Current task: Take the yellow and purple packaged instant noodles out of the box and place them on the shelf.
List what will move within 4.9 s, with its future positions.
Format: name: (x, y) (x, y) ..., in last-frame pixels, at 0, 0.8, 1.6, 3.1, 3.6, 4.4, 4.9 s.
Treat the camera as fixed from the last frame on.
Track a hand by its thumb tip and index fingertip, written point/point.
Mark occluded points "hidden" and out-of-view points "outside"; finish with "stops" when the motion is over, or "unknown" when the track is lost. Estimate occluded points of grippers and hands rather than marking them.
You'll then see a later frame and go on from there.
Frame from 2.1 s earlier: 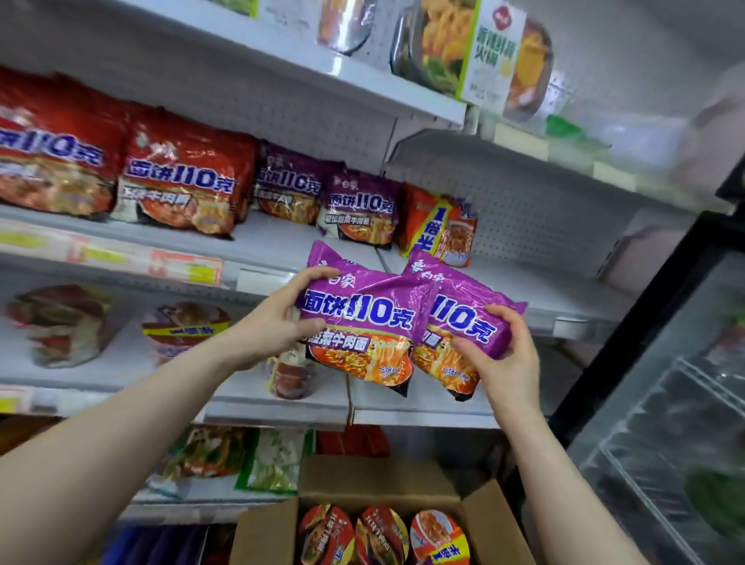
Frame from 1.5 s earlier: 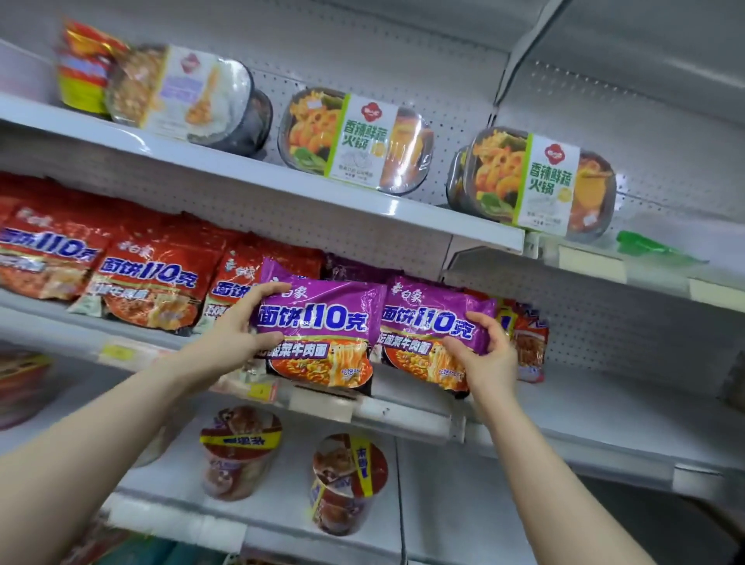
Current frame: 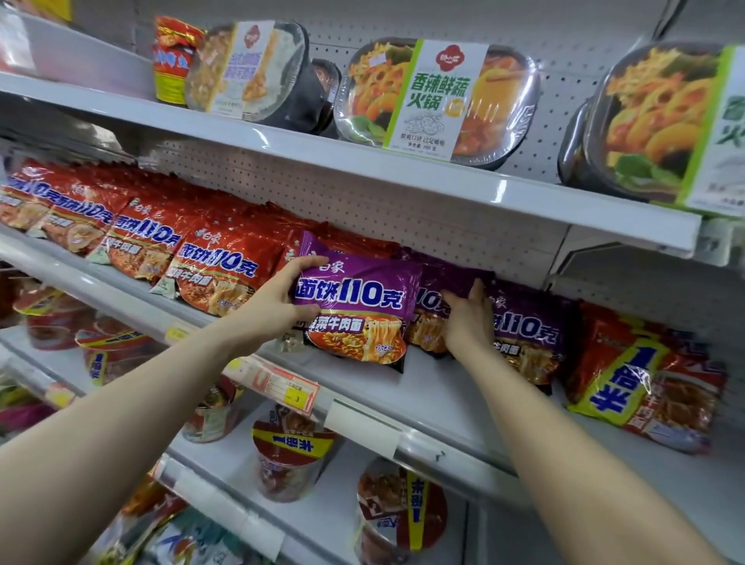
purple instant noodle packet: (354, 308) (451, 334) (422, 313) (422, 303) (406, 320) hidden hidden
purple instant noodle packet: (442, 305) (446, 273) hidden hidden hidden hidden hidden
left hand: (321, 310)/(330, 264) (405, 328)/(430, 285) (393, 347)/(409, 317) (395, 342)/(406, 322) (408, 374)/(430, 347) outside outside
right hand: (452, 319)/(445, 287) (468, 340)/(486, 318) (437, 330)/(467, 303) (464, 350)/(445, 302) (490, 410)/(486, 350) outside outside

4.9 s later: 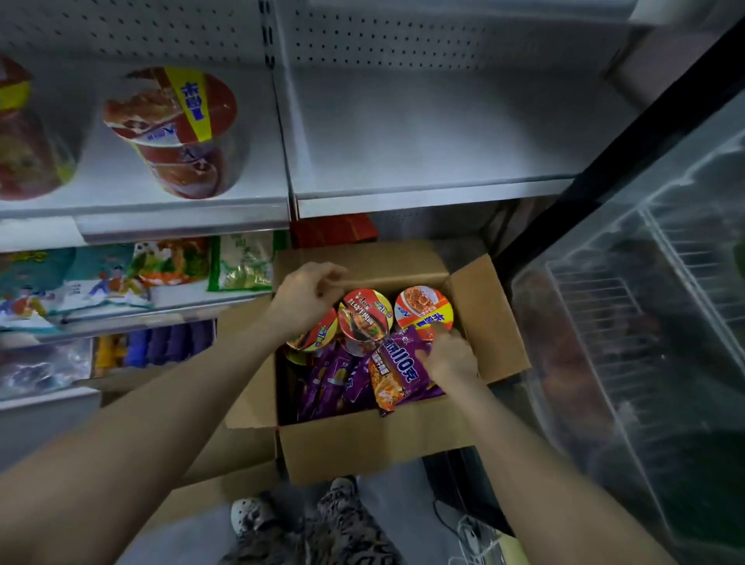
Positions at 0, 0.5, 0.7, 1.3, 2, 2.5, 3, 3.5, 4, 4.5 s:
purple instant noodle packet: (398, 367) (397, 364) (395, 369) (395, 366) (371, 320) (342, 317) (330, 334) (324, 328) (343, 274) (272, 139)
purple instant noodle packet: hidden hidden hidden hidden (418, 372) (410, 373) (402, 364) (404, 360) (441, 302) (477, 144)
left hand: (341, 291)/(347, 275) (352, 310)/(358, 298) (355, 316)/(359, 304) (364, 336)/(380, 314) (344, 324)/(358, 281) (326, 330)/(330, 292) (315, 344)/(317, 312) (308, 338)/(310, 305) (314, 275)/(324, 217) (222, 137)/outside
right hand: (415, 348)/(433, 328) (402, 364)/(429, 341) (401, 366)/(428, 352) (398, 362)/(414, 336) (398, 296)/(399, 276) (418, 359)/(427, 351) (389, 367)/(414, 353) (409, 356)/(427, 339) (460, 285)/(469, 255) (516, 92)/(529, 20)

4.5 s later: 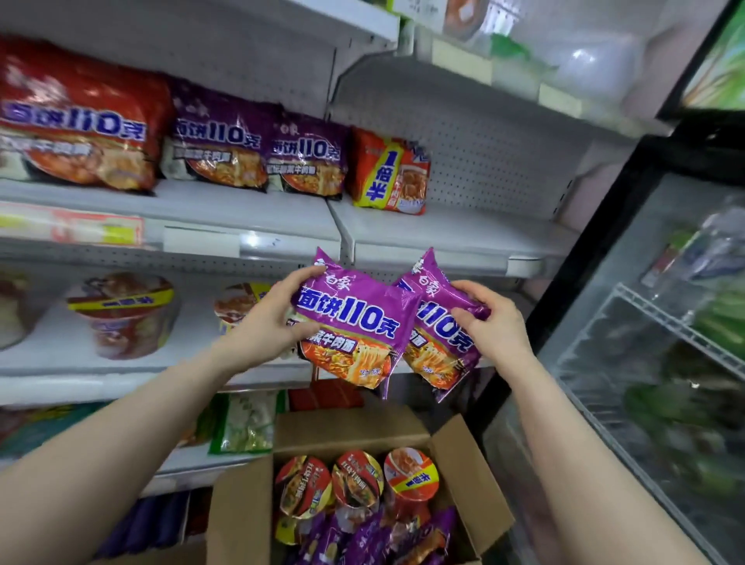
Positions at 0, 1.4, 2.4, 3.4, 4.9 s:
purple instant noodle packet: (353, 326) (226, 137) (248, 137) (322, 160) (323, 147)
purple instant noodle packet: (440, 330) (326, 142) (318, 144) hidden hidden
left hand: (320, 324)/(323, 269) (189, 146)/(173, 78) (213, 147)/(198, 88) (299, 174)/(290, 137) (305, 189)/(311, 156)
right hand: (454, 308)/(454, 283) (332, 130)/(325, 108) (324, 142)/(316, 118) (342, 184)/(350, 155) (341, 201)/(335, 171)

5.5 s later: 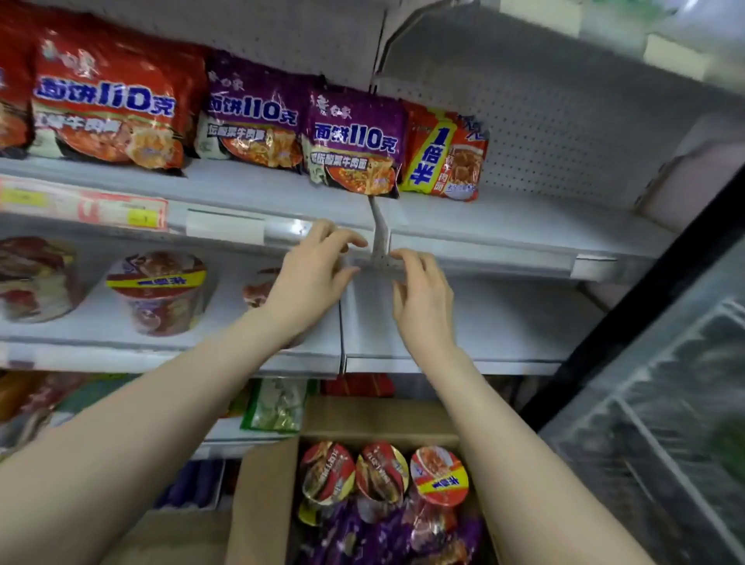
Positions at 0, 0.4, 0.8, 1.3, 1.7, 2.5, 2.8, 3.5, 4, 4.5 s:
purple instant noodle packet: (454, 548) (454, 548) (454, 548) (446, 542) (444, 539) (399, 456) (369, 456) (337, 467) (326, 477) (351, 452)
purple instant noodle packet: hidden (388, 553) (388, 553) (388, 553) (388, 553) (388, 553) (388, 553) (384, 552) (380, 560) (408, 531)
left hand: (350, 269)/(360, 244) (376, 367)/(382, 348) (396, 442)/(398, 424) (396, 484)/(399, 469) (399, 500)/(404, 484) (376, 466)/(368, 424) (346, 467)/(339, 424) (318, 486)/(312, 442) (305, 495)/(301, 451) (328, 463)/(328, 417)
right hand: (402, 285)/(396, 254) (430, 403)/(431, 379) (455, 506)/(465, 492) (446, 553)/(452, 542) (440, 553)/(450, 533) (410, 482)/(411, 453) (408, 473)/(410, 452) (367, 528)/(382, 514) (384, 558)/(383, 531) (413, 521)/(422, 514)

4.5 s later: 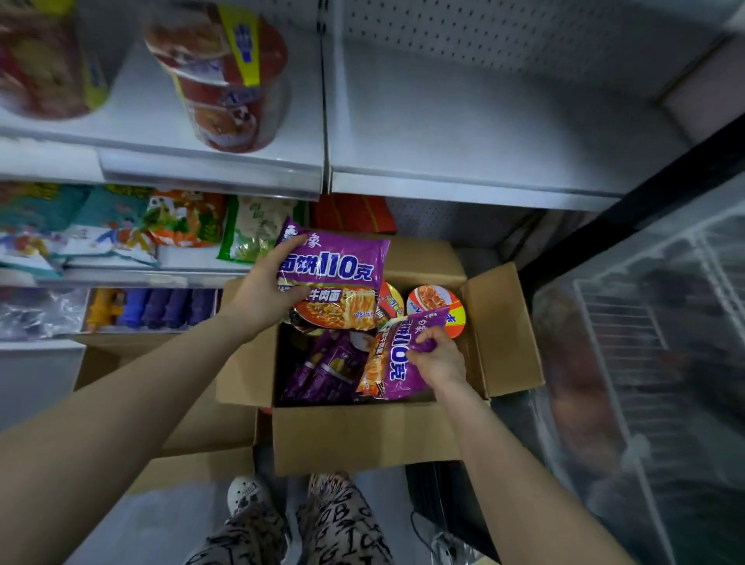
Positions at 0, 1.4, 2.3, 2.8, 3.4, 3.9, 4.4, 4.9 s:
purple instant noodle packet: (333, 277) outside hidden hidden hidden outside outside outside
purple instant noodle packet: (400, 354) outside outside outside outside hidden hidden hidden
right hand: (407, 347)/(418, 341) outside unknown

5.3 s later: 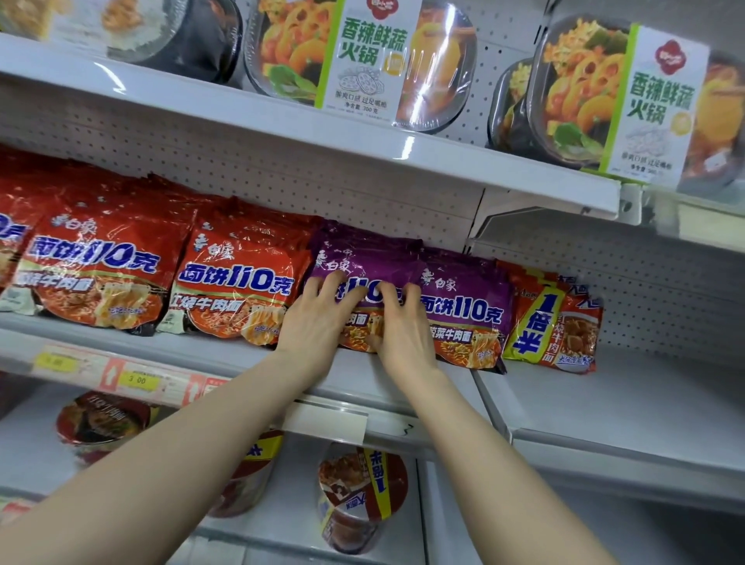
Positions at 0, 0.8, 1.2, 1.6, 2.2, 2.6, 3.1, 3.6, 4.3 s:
left hand: (336, 338)/(357, 284) (373, 379)/(381, 337) (448, 475)/(459, 435) outside outside outside outside outside outside
right hand: (374, 333)/(382, 283) (418, 395)/(431, 355) (499, 489)/(510, 455) outside outside outside outside outside outside

